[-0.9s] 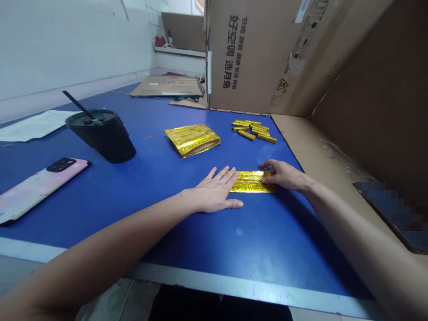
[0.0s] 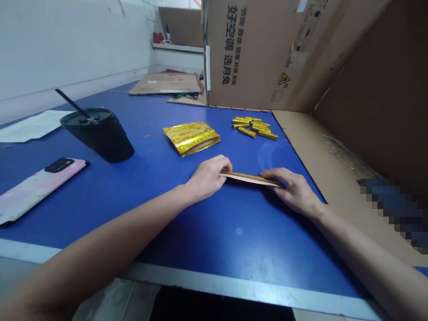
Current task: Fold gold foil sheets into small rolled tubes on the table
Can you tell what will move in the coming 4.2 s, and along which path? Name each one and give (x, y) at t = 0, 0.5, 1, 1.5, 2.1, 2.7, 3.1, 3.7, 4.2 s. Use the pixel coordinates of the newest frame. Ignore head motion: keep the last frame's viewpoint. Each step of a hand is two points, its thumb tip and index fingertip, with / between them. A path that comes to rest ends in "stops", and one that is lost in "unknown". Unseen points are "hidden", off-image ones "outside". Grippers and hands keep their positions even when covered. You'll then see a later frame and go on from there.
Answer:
gold foil sheet with tan paper backing: (249, 179) (247, 186) (247, 185) (245, 176) (245, 174) (244, 175) (242, 171) (246, 180) (246, 182)
left hand: (221, 175)/(229, 176) (235, 199)/(237, 182) (236, 184)/(237, 176) (234, 195)/(242, 187) (236, 198)/(239, 190) (240, 201)/(241, 186) (231, 192)/(234, 189) (230, 189)/(230, 191) (226, 189)/(225, 190)
right hand: (270, 184)/(262, 176) (263, 200)/(256, 182) (267, 184)/(260, 183) (268, 173)/(268, 180) (265, 158)/(267, 162) (268, 201)/(262, 190) (271, 189)/(264, 188) (269, 190)/(265, 191) (270, 191)/(267, 188)

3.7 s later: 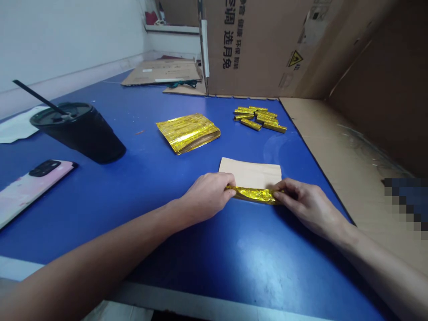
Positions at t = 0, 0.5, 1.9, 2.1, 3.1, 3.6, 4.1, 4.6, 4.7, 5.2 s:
gold foil sheet with tan paper backing: (250, 181) (250, 183) (250, 183) (249, 183) (262, 179) (263, 182) (266, 198) (271, 210) stops
left hand: (231, 191)/(231, 194) (227, 190)/(226, 192) (226, 191)/(227, 183) (231, 188)/(232, 187) (253, 201)/(243, 169) (258, 194)/(243, 162) (258, 215)/(255, 171) (255, 225)/(261, 176) (255, 223)/(262, 183) (256, 248)/(258, 235)
right hand: (276, 193)/(272, 193) (277, 194)/(274, 189) (276, 195)/(272, 193) (276, 198)/(267, 198) (253, 235)/(258, 218) (249, 243)/(253, 216) (268, 196)/(255, 191) (263, 208)/(251, 188) stops

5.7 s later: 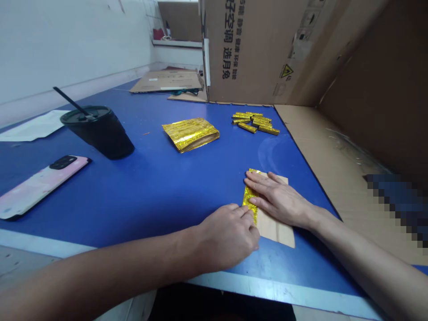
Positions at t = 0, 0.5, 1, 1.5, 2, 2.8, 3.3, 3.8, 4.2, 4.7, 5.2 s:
gold foil sheet with tan paper backing: (267, 205) (239, 190) (238, 189) (238, 192) (238, 192) (234, 192) (239, 194) (240, 195) (240, 194) (238, 188) (239, 184)
left hand: (255, 244)/(249, 231) (231, 188)/(227, 179) (257, 217)/(245, 178) (237, 217)/(224, 176) (254, 225)/(244, 180) (243, 224)/(240, 184) (241, 228)/(234, 183) (238, 226)/(230, 191) (235, 220)/(230, 191) (232, 214)/(229, 192) (235, 193)/(228, 192)
right hand: (251, 201)/(243, 183) (253, 202)/(254, 179) (252, 206)/(254, 180) (253, 203)/(253, 179) (250, 211)/(253, 179) (234, 212)/(235, 177) (254, 198)/(249, 176) (259, 219)/(252, 183) (266, 212)/(255, 199) (276, 192)/(260, 190) (265, 184)/(265, 191)

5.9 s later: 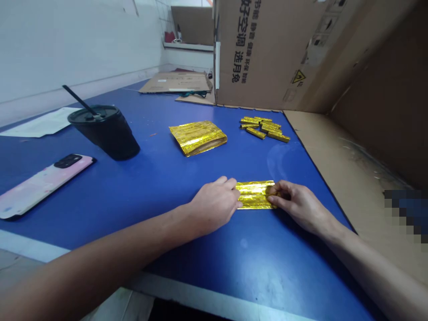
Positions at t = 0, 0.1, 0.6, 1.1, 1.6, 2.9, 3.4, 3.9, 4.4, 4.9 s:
gold foil sheet with tan paper backing: (248, 195) (248, 196) (249, 196) (246, 194) (245, 194) (257, 207) stops
left hand: (239, 202)/(233, 203) (239, 203)/(233, 204) (242, 209)/(235, 203) (243, 211)/(235, 203) (246, 222)/(236, 206) (252, 231)/(258, 214) (257, 242)/(260, 217) (260, 253)/(257, 217) (259, 256)/(257, 218) (260, 259)/(261, 215)
right hand: (271, 196)/(271, 197) (270, 196)/(271, 197) (271, 196)/(270, 196) (271, 194)/(270, 194) (275, 193)/(278, 190) (265, 210)/(258, 196) (264, 215)/(258, 185) (275, 192)/(276, 179) (269, 184)/(274, 184) (270, 183)/(277, 188)

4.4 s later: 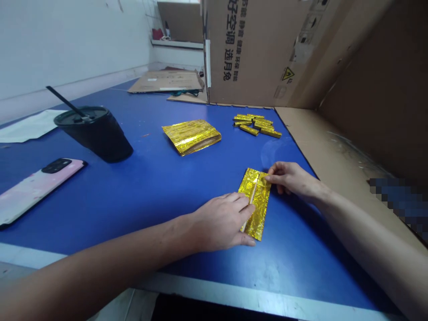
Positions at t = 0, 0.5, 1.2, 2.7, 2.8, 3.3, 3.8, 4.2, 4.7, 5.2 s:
left hand: (255, 247)/(253, 211) (256, 249)/(256, 208) (255, 251)/(258, 210) (255, 257)/(254, 211) (254, 256)/(253, 215) (249, 244)/(251, 208) (254, 271)/(258, 221) (254, 293)/(254, 232) (251, 280)/(250, 234) (251, 281)/(251, 222)
right hand: (263, 178)/(268, 178) (263, 178)/(270, 182) (266, 178)/(273, 186) (256, 191)/(247, 170) (247, 211)/(237, 182) (257, 205)/(248, 177) unknown

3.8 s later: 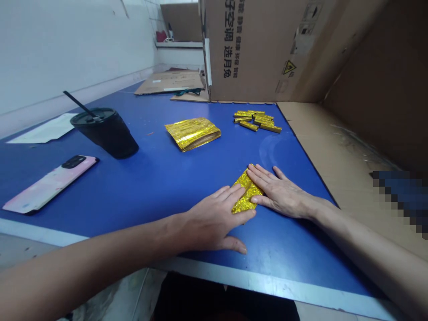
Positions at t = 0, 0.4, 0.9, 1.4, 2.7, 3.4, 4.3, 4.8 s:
gold foil sheet with tan paper backing: (243, 193) (242, 194) (242, 193) (242, 194) (247, 188) (238, 186) (240, 185) (241, 186)
left hand: (248, 257)/(254, 213) (246, 276)/(249, 222) (244, 264)/(246, 224) (245, 266)/(247, 213) (246, 268)/(249, 218) (237, 217)/(234, 197) (248, 229)/(238, 184) (239, 238)/(234, 190)

